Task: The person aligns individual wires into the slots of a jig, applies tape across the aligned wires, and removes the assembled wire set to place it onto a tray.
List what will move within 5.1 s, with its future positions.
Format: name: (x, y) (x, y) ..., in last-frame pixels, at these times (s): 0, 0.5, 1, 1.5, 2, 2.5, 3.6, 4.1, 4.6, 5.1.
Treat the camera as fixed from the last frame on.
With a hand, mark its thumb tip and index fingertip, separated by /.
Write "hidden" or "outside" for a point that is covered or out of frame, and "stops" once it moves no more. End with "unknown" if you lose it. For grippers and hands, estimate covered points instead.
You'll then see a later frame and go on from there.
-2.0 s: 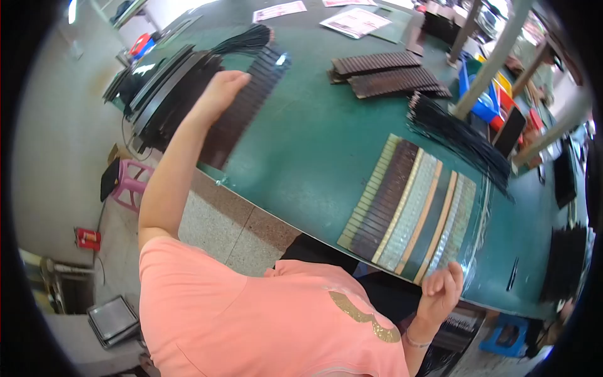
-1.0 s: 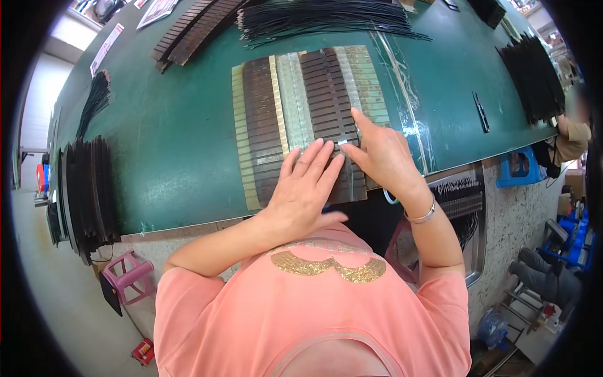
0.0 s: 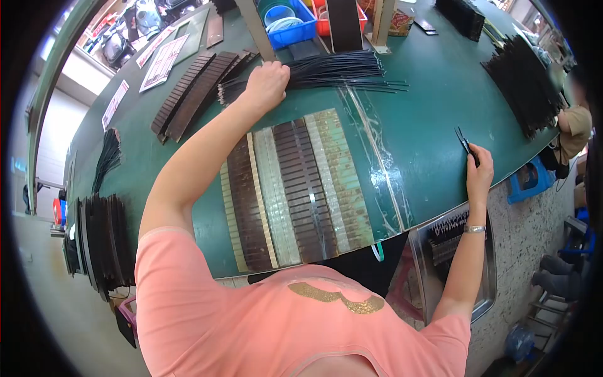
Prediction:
handful of black wires: hidden (305, 67) (291, 70) (458, 69) (447, 116) (341, 177) (310, 165) (299, 158) (301, 154) (302, 159)
left hand: (280, 89)/(278, 77) (280, 74)/(277, 69) (286, 61)/(278, 74) (450, 97)/(443, 99) (405, 141)/(392, 135) (293, 206)/(284, 198) (271, 188)/(271, 178) (256, 177)/(256, 165) (253, 170)/(251, 162) (270, 178)/(263, 173)
right hand: (471, 155)/(472, 145) (471, 156)/(471, 146) (423, 150)/(421, 139) (461, 0)/outside (519, 74)/(499, 62) (379, 190)/(376, 186) (287, 132)/(284, 129) (281, 130)/(279, 129) (328, 125)/(316, 123) (292, 160)/(286, 152)

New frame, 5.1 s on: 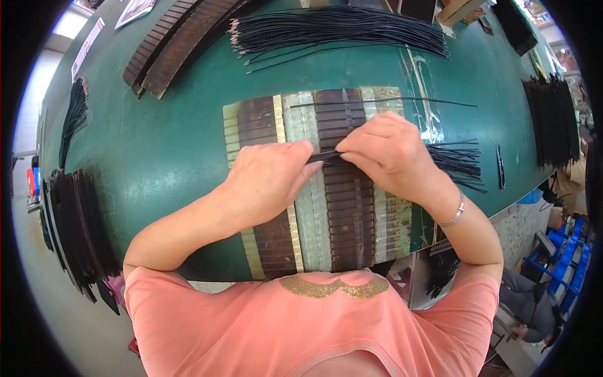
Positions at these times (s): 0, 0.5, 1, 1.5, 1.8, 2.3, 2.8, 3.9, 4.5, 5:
handful of black wires: (363, 156) (358, 160) (352, 148) (362, 155) (354, 155) (352, 163) (356, 168) (358, 153) (351, 170) (357, 160)
single black wire: hidden (384, 119) (382, 107) stops
single black wire: hidden hidden hidden hidden hidden (389, 143) (378, 122) (386, 117) stops
left hand: (308, 172)/(297, 162) (293, 181)/(295, 165) (282, 158)/(282, 147) (301, 173)/(297, 165) (306, 175)/(295, 172) (302, 187)/(299, 176) (292, 192)/(293, 177) (282, 166)/(282, 160) (283, 192)/(286, 180) (282, 177)/(289, 163)
right hand: (348, 156)/(344, 145) (340, 117)/(334, 112) (370, 115)/(355, 108) (363, 153)/(356, 143) (349, 158)/(353, 149) (346, 146)/(346, 139) (328, 117)/(324, 115) (380, 117)/(383, 114) (332, 133)/(325, 127) (388, 134)/(370, 126)

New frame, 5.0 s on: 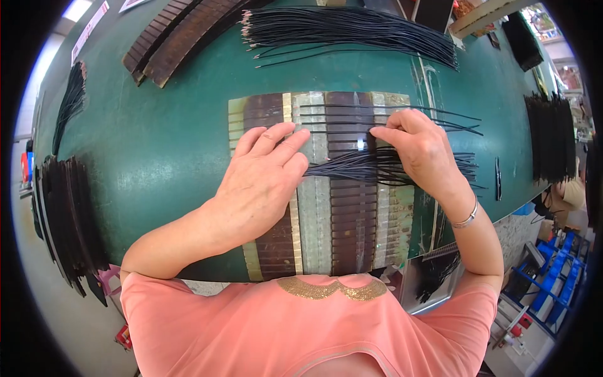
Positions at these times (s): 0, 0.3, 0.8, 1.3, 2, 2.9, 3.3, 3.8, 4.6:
handful of black wires: (366, 166) (366, 166) (362, 174) (361, 172) (365, 162) (365, 189) (355, 180) (373, 190) (363, 200)
left hand: (288, 179)/(295, 165) (290, 178)/(294, 166) (300, 189)/(301, 177) (289, 187)/(295, 174) (283, 168)/(288, 159) (305, 210)/(305, 198) (292, 190)/(294, 179) (299, 206)/(300, 198) (296, 217)/(297, 209)
right hand: (396, 141)/(380, 132) (411, 143)/(399, 132) (348, 122)/(347, 119) (343, 125)/(336, 122) (410, 135)/(394, 125) (352, 151)/(346, 146) (341, 146)/(334, 142) (413, 160)/(403, 148) (347, 155)/(340, 151)

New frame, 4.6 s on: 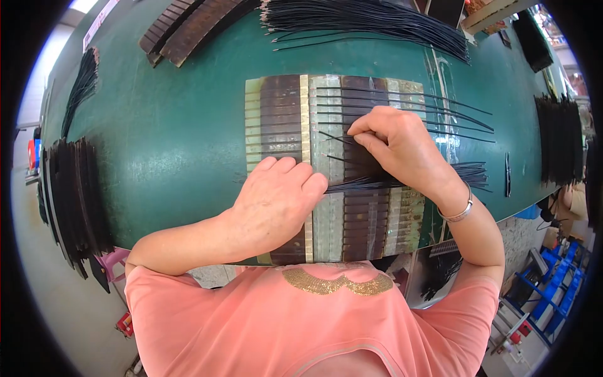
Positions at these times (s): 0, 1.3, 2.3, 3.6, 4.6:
handful of black wires: (377, 182) (394, 166) (380, 187) (379, 181) (378, 170)
single black wire: (400, 156) (431, 140) (409, 143) (409, 135) (409, 135)
single black wire: hidden hidden hidden (405, 158) (408, 143)
left hand: (309, 197)/(311, 189) (332, 164)/(338, 148) (307, 202)/(323, 187) (327, 196)/(335, 177) (300, 185)/(309, 176)
right hand: (362, 136)/(356, 132) (397, 138)/(393, 127) (360, 140)/(355, 134) (388, 165)/(387, 158) (425, 161)/(412, 146)

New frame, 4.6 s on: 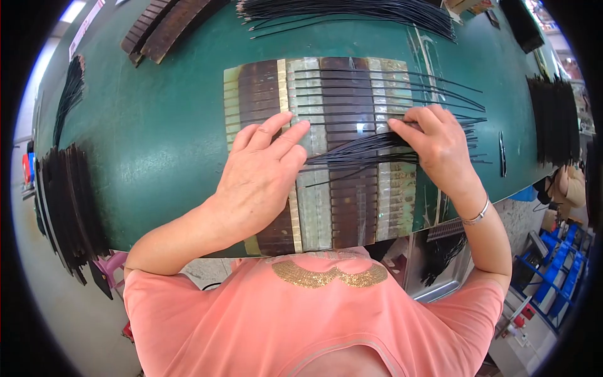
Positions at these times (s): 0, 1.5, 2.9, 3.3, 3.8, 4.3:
handful of black wires: (363, 151) (361, 162) (361, 181) (369, 170) (369, 182) (361, 188)
left hand: (283, 171)/(290, 161) (287, 179)/(290, 172) (292, 186)/(296, 178) (288, 187)/(293, 178) (314, 209)/(315, 197) (296, 200)/(303, 188)
right hand: (413, 140)/(398, 124) (404, 146)/(389, 132) (347, 147)/(338, 141) (433, 155)/(420, 141) (386, 172)/(385, 165) (358, 154)/(350, 149)

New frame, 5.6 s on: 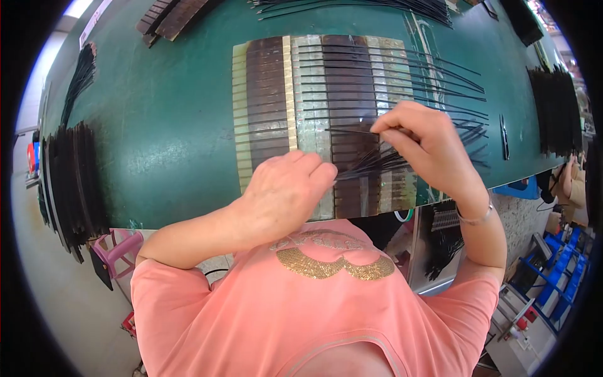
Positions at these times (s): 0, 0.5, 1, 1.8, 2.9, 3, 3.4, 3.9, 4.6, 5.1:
handful of black wires: (382, 164) (362, 161) (370, 148) (366, 157) (370, 155) (369, 155) (362, 170) (363, 179) (369, 167) (360, 179)
single black wire: (410, 135) (396, 125) stops
left hand: (320, 187)/(325, 176) (295, 174)/(301, 165) (291, 161)/(294, 155) (322, 177)/(319, 166) (292, 177)/(296, 171) (293, 175)/(296, 170) (313, 190)/(312, 183) (308, 199)/(311, 191) (293, 187)/(297, 182) (309, 198)/(304, 191)
right hand: (388, 134)/(382, 128) (355, 128)/(349, 122) (439, 140)/(426, 123) (373, 157)/(367, 147) (408, 149)/(396, 138) (418, 149)/(407, 136) (358, 176)/(356, 171) (354, 149)/(349, 143) (408, 158)/(396, 144) (357, 184)/(355, 174)

